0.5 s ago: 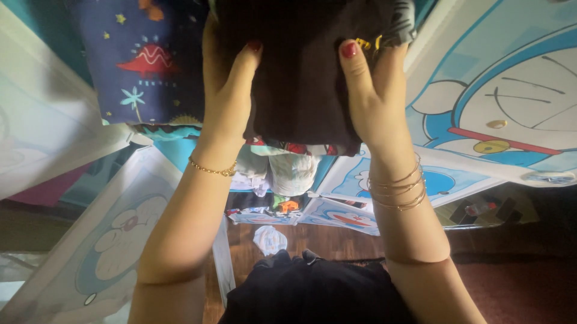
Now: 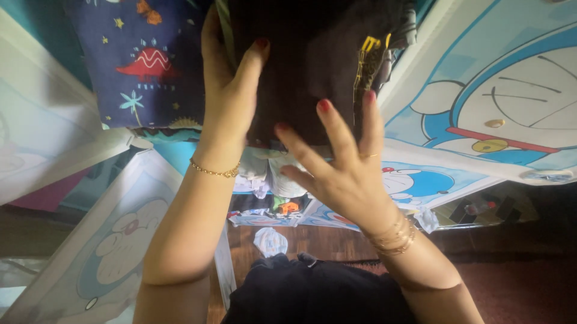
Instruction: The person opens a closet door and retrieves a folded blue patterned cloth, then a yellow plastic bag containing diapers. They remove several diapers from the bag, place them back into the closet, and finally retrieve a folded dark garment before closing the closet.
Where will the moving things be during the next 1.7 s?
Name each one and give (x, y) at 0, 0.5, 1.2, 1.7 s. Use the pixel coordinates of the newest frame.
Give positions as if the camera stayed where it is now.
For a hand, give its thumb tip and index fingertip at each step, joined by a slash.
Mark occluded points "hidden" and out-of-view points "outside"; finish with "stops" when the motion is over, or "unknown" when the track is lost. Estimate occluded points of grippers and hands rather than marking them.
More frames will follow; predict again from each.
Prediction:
stack of folded clothes with dark garment on top: (311, 63) (303, 49) (302, 42) (299, 34)
left hand: (260, 43)/(220, 4) (280, 121)/(231, 58) (267, 109)/(272, 64) (265, 93)/(267, 49)
right hand: (274, 164)/(282, 129) (283, 113)/(278, 102) (310, 91)/(297, 71) (297, 73)/(290, 54)

